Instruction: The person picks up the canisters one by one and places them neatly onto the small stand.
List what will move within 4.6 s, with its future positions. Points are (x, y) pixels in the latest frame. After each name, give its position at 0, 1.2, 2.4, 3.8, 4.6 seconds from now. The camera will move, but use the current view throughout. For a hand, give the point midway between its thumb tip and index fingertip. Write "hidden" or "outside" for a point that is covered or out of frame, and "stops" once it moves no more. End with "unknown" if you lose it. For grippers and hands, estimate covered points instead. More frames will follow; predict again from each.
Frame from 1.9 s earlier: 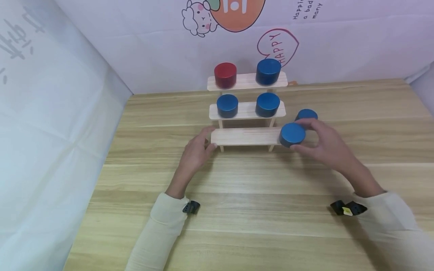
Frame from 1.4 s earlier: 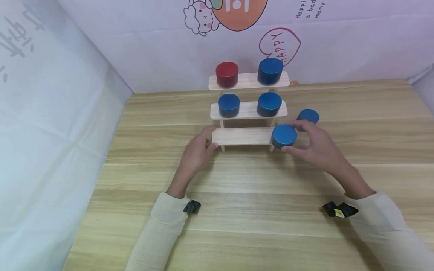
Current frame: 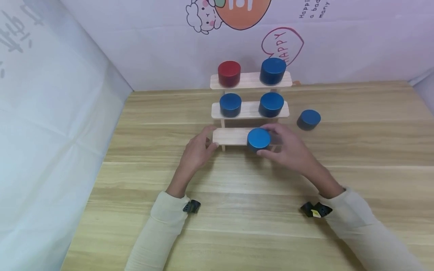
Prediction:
blue round canister: (258, 141) (238, 137) (231, 133) stops
right hand: (264, 140) (244, 136) (237, 133) (261, 134) (275, 135)

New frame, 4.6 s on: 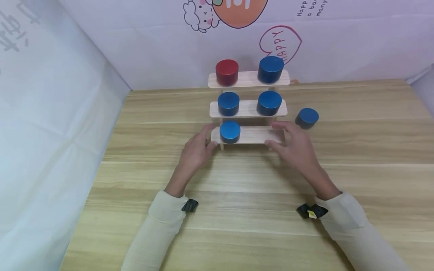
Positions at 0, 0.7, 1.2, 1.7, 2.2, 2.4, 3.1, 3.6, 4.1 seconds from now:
right hand: (273, 133) (288, 132) (304, 128) (318, 126) (338, 126) (346, 125) (351, 122) (351, 121) (348, 119)

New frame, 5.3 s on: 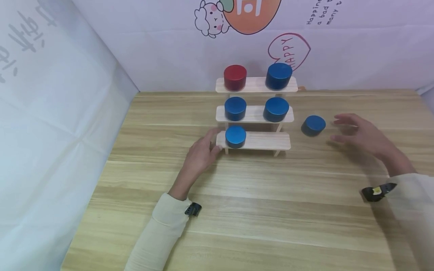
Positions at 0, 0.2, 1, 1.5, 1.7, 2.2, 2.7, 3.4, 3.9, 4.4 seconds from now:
right hand: (338, 126) (334, 125) (324, 123) (318, 123) (316, 124) (318, 123) (318, 122) (319, 123) (318, 127) (314, 130)

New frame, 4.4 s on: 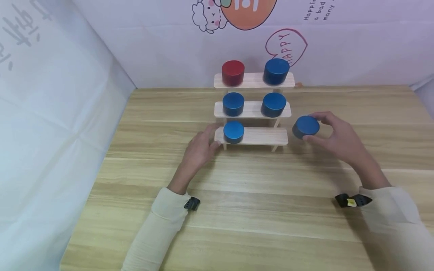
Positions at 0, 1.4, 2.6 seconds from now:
blue round canister: (306, 127) (287, 131) (274, 133)
right hand: (311, 126) (292, 129) (277, 132)

